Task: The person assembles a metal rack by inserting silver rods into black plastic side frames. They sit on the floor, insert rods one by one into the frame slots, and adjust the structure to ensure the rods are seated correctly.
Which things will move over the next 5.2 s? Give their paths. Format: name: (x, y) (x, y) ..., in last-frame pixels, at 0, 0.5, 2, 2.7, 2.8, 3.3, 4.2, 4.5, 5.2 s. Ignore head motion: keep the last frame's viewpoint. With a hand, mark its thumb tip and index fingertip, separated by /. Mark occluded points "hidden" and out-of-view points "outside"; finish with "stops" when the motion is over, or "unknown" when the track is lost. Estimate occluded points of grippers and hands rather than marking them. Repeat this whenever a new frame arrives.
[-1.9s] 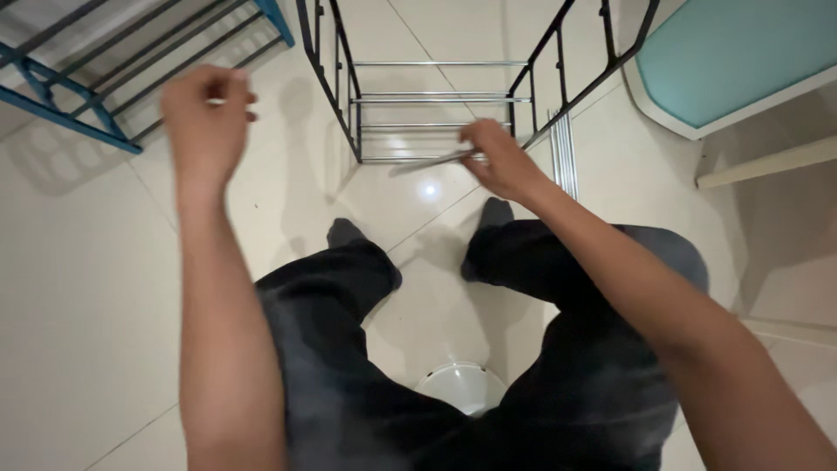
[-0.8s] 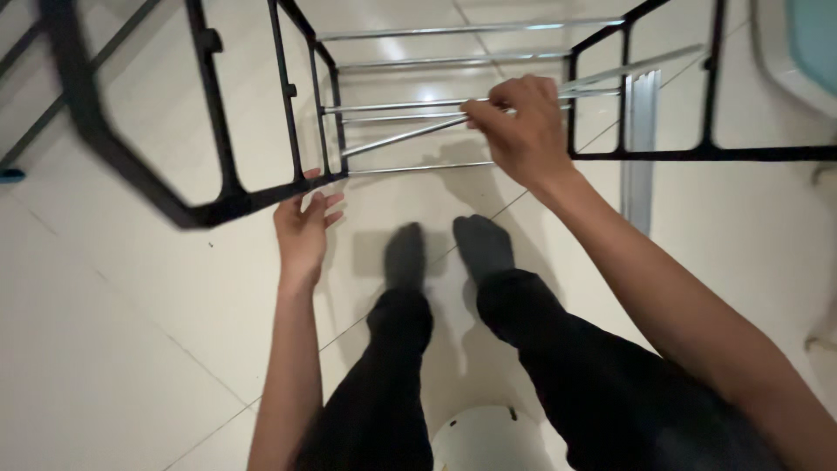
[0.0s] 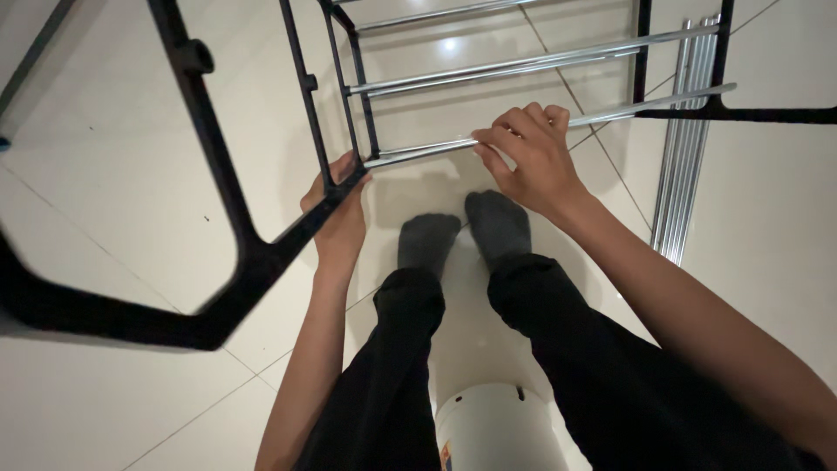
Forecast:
silver metal rod: (549, 126) (551, 130) (554, 133) (525, 144) (524, 138) (522, 144) (471, 172) (475, 173) (484, 175)
black-framed rack with silver rods: (517, 65) (519, 68) (517, 75) (507, 80) (503, 75) (498, 83) (458, 105) stops
left hand: (364, 172)/(356, 157) (364, 174)/(359, 158) (363, 178)/(356, 162) (362, 182)/(359, 173) (361, 184)/(356, 174) (451, 225)/(437, 241) (545, 162)/(576, 138) stops
right hand: (480, 152)/(477, 140) (479, 154)/(475, 143) (474, 153)/(480, 146) (459, 161)/(470, 157) (459, 161)/(466, 153) (640, 154)/(650, 142) (652, 126)/(640, 114) (652, 126)/(642, 119) (653, 127)/(641, 125)

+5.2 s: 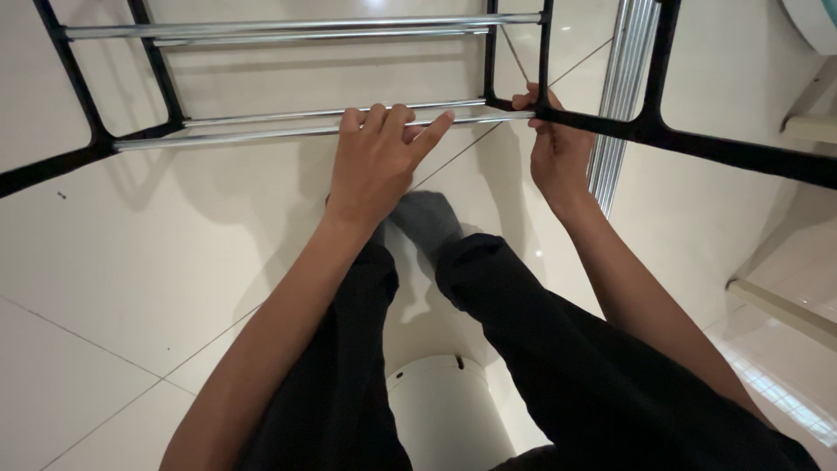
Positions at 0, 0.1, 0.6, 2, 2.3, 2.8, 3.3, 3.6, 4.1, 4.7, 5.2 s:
silver metal rod: (327, 130) (326, 129) (316, 123) (417, 111) stops
black-framed rack with silver rods: (314, 39) (313, 39) (302, 36) (296, 25) (283, 30) (353, 29) (320, 10) (320, 12) (332, 17) (480, 36) (480, 36)
left hand: (412, 127)/(449, 107) (411, 126)/(449, 107) (409, 123)/(445, 103) (309, 27)/(306, 18) (303, 24)/(300, 26) (317, 203)/(326, 210) (104, 32)/(184, 33) (95, 23)/(180, 35) (70, 58)/(133, 56) (321, 129)/(332, 144) (322, 130)/(327, 142)
right hand: (542, 112)/(530, 107) (542, 111)/(529, 106) (531, 111)/(526, 75) (559, 34)/outside (541, 40)/outside (604, 16)/outside outside/(605, 10) outside/(601, 25) (652, 20)/(626, 22) (574, 150)/(591, 151) (580, 174)/(589, 172)

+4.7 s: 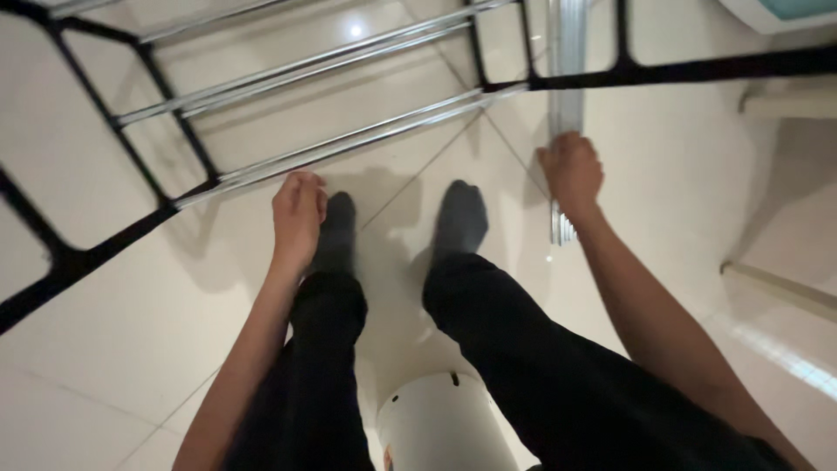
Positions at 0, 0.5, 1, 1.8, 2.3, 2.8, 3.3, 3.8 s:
silver metal rod: hidden (574, 120) outside outside outside (521, 16) (546, 40) (506, 82)
left hand: (307, 180)/(319, 191) (308, 181)/(316, 190) (212, 161)/(231, 165) outside outside (209, 53)/outside (175, 170)/(154, 138) (231, 69)/(218, 70)
right hand: (543, 152)/(559, 149) (555, 172)/(562, 169) (740, 124)/(765, 104) outside (450, 22)/outside (436, 32)/(412, 2) (419, 71)/(416, 53) (386, 89)/(385, 76)

